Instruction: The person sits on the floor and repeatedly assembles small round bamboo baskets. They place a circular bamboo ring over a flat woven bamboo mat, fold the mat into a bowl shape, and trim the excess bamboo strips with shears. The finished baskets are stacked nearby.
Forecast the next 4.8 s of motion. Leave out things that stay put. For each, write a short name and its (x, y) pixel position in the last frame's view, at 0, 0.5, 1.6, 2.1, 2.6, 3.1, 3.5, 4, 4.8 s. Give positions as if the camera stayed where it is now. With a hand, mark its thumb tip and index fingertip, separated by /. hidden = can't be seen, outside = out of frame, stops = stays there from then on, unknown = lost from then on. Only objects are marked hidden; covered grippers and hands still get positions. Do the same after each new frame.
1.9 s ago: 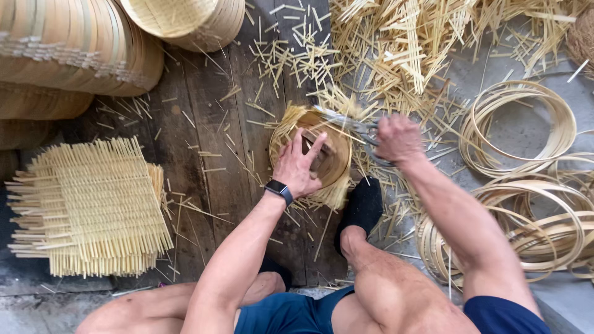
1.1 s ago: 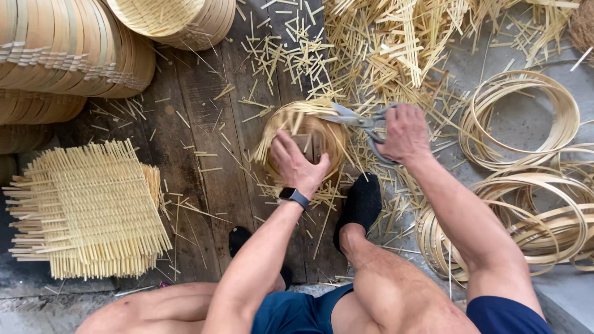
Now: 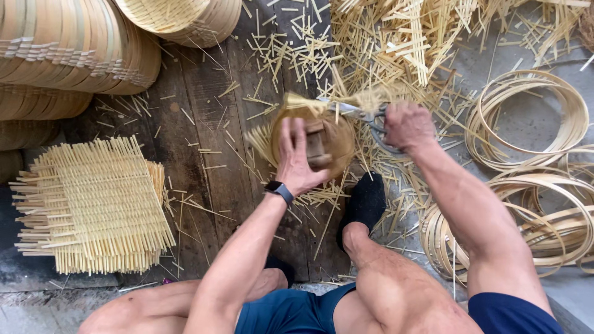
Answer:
large metal shears: (366, 115) (362, 117) (367, 118) (372, 121) (370, 120) (361, 114) (352, 119) (422, 91) (440, 99)
left hand: (333, 171)/(297, 120) (330, 160)/(289, 117) (322, 168)/(316, 117) (321, 167)/(299, 115) (322, 172)/(299, 118) (328, 172)/(315, 125) (321, 177)/(334, 138) (327, 157)/(325, 122) (309, 117)/(307, 104)
right hand: (387, 118)/(395, 117) (365, 135)/(390, 114) (384, 119)/(392, 118) (386, 119)/(392, 120) (383, 140)/(394, 119) (378, 117)/(390, 118) (375, 123)/(382, 115) (404, 106)/(446, 102) (432, 113)/(438, 111)

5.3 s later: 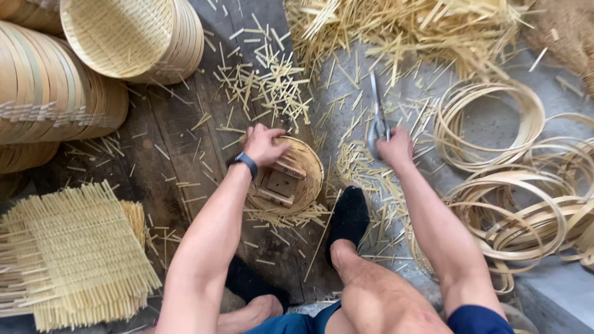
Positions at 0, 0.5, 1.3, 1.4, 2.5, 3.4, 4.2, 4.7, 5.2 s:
large metal shears: (379, 119) (355, 142) stops
round wooden mold with handle: (282, 176) (282, 176) (286, 177) (287, 179) (298, 160) (288, 177) (296, 174) (375, 151) (377, 156)
small round woven bamboo basket: (282, 176) (286, 177) (286, 175) (288, 178) (283, 153) (278, 168) (270, 168) (253, 159) (260, 127)
left hand: (287, 147)/(281, 135) (301, 141)/(296, 135) (253, 164)/(247, 160) (253, 165)/(247, 161) (264, 197)/(254, 173) (272, 159)/(261, 135) (247, 153)/(260, 151) (218, 141)/(213, 140) (272, 168)/(276, 156)
right hand: (372, 141)/(388, 136) (317, 163)/(322, 163) (322, 178)/(324, 180) (323, 174)/(325, 177) (291, 197)/(327, 140) (279, 208)/(305, 159) (296, 206)/(316, 156) (361, 169)/(393, 133) (363, 167)/(396, 136)

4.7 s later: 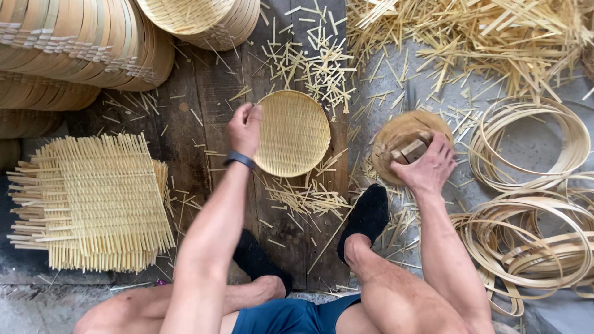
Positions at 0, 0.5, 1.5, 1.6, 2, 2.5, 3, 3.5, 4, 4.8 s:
round wooden mold with handle: (411, 148) (411, 153) (414, 151) (410, 148) (326, 150) (307, 148) hidden hidden hidden hidden
small round woven bamboo basket: (289, 134) (303, 101) outside (197, 1) stops
square woven bamboo mat: (100, 199) (100, 199) (100, 199) (100, 199) (100, 199) (110, 198) (258, 150) (306, 153) (300, 147) (307, 174)
left hand: (260, 108)/(252, 107) (306, 146)/(312, 134) (218, 26)/(216, 9) (222, 24)/outside (283, 131)/(284, 123) (170, 177)/(132, 164) (272, 198)/(279, 188) (263, 162)/(240, 149) (264, 163)/(258, 150) (397, 225)/(405, 183)
right hand: (393, 162)/(436, 131) (394, 162)/(436, 136) (396, 161)/(439, 133) (395, 154)/(439, 129) (360, 151)/(353, 142) (352, 173)/(349, 172) (364, 158)/(346, 158) (342, 156)/(345, 148) (387, 144)/(400, 137) (498, 247)/(488, 225)

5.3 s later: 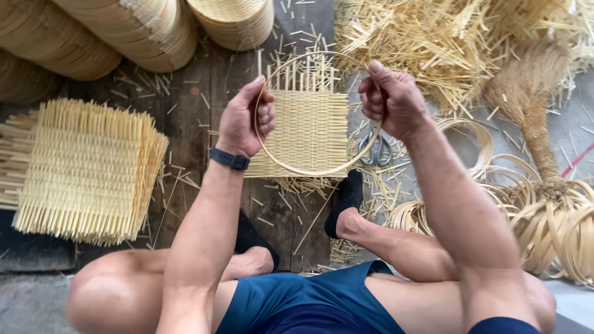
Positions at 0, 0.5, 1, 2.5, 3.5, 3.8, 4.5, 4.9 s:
square woven bamboo mat: (299, 132) (299, 132) (299, 132) (299, 132) (291, 100) (292, 99) (287, 108) (287, 116)
thin bamboo ring: (319, 113) (296, 103) (286, 119) (288, 124) (293, 114) (292, 114) (288, 121) (287, 128)
left hand: (254, 76)/(263, 97) (235, 85)/(242, 103) (245, 116)/(243, 116) (251, 130)/(248, 128) (284, 86)/(284, 85) (284, 86)/(284, 83) (281, 82)/(277, 95) (279, 86)/(276, 97)
right hand: (374, 63)/(366, 90) (355, 80)/(343, 93) (323, 114)/(326, 109) (324, 115)/(325, 111) (272, 154)/(271, 130) (272, 155)/(268, 132) (292, 85)/(295, 92) (302, 85)/(307, 105)

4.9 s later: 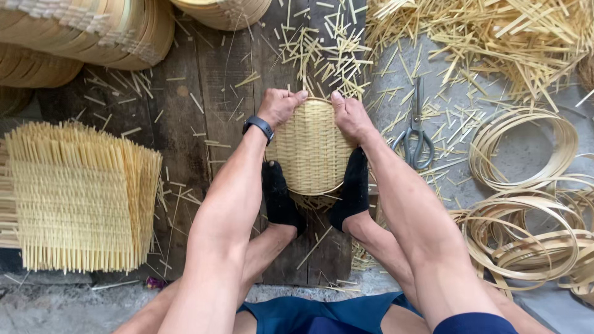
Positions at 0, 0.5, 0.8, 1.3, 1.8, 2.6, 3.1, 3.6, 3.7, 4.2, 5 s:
large metal shears: (415, 130) (415, 130) (415, 130) (415, 130) (410, 144) (387, 170) (370, 159) (366, 149) (373, 150) (369, 144) (375, 161)
round wooden mold with handle: hidden hidden hidden hidden (312, 165) (309, 163) (317, 166) (325, 173) (318, 172) (316, 175) (304, 174)
square woven bamboo mat: (312, 147) (315, 152) (313, 152) (324, 159) (315, 169) (310, 166) (318, 169) (325, 176) (319, 175) (316, 178) (303, 177)
thin bamboo ring: (312, 147) (315, 151) (314, 150) (324, 158) (312, 167) (308, 163) (316, 167) (323, 174) (317, 173) (314, 175) (303, 175)
left hand: (304, 93)/(300, 106) (282, 92)/(270, 84) (271, 126)/(272, 131) (321, 134)/(317, 113) (289, 197)/(293, 195) (327, 174)/(293, 130) (339, 176)/(301, 137) (339, 188)/(317, 142) (334, 191)/(318, 142) (320, 200)/(331, 152) (330, 184)/(300, 154)
right hand: (335, 92)/(339, 114) (292, 92)/(300, 102) (273, 114)/(294, 110) (438, 137)/(451, 126) (403, 181)/(414, 172) (382, 186)/(401, 172) (372, 178)/(391, 164) (384, 162)/(399, 156) (390, 164)/(398, 158) (390, 154)/(396, 149) (377, 180)/(379, 170)

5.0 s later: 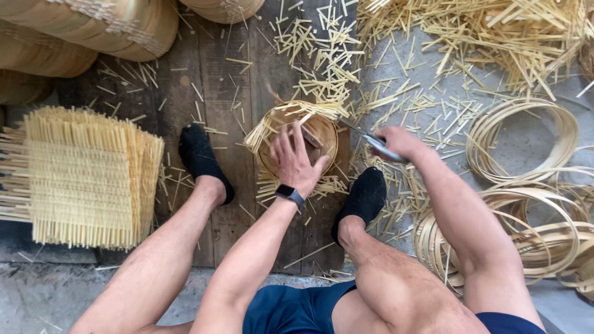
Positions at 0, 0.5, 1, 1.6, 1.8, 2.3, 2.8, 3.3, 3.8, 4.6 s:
large metal shears: (373, 141) (364, 131) (371, 130) (363, 123) (358, 126) (368, 133) (367, 128) (373, 135) (373, 132) (428, 110)
round wooden mold with handle: (299, 144) (304, 144) (308, 145) (306, 145) (310, 147) (308, 146) (305, 145) (309, 145) (309, 148) (310, 151)
square woven bamboo mat: (298, 146) (302, 145) (306, 147) (303, 145) (308, 147) (307, 146) (304, 145) (309, 145) (309, 149) (310, 151)
thin bamboo ring: (298, 145) (303, 144) (307, 146) (305, 145) (310, 147) (308, 146) (304, 145) (309, 145) (309, 149) (310, 151)
left hand: (326, 156)/(294, 122) (319, 157)/(302, 117) (310, 166)/(317, 125) (326, 158)/(286, 121) (327, 161)/(295, 117) (315, 173)/(312, 118) (321, 174)/(308, 115) (311, 164)/(314, 117) (301, 165)/(330, 133) (315, 124)/(307, 100)
right hand: (373, 155)/(375, 147) (384, 137)/(388, 133) (383, 135)/(390, 129) (370, 141)/(389, 125) (374, 138)/(383, 121) (377, 138)/(383, 122) (380, 132)/(381, 123) (382, 131)/(391, 126) (383, 136)/(396, 122) (408, 126)/(444, 116)

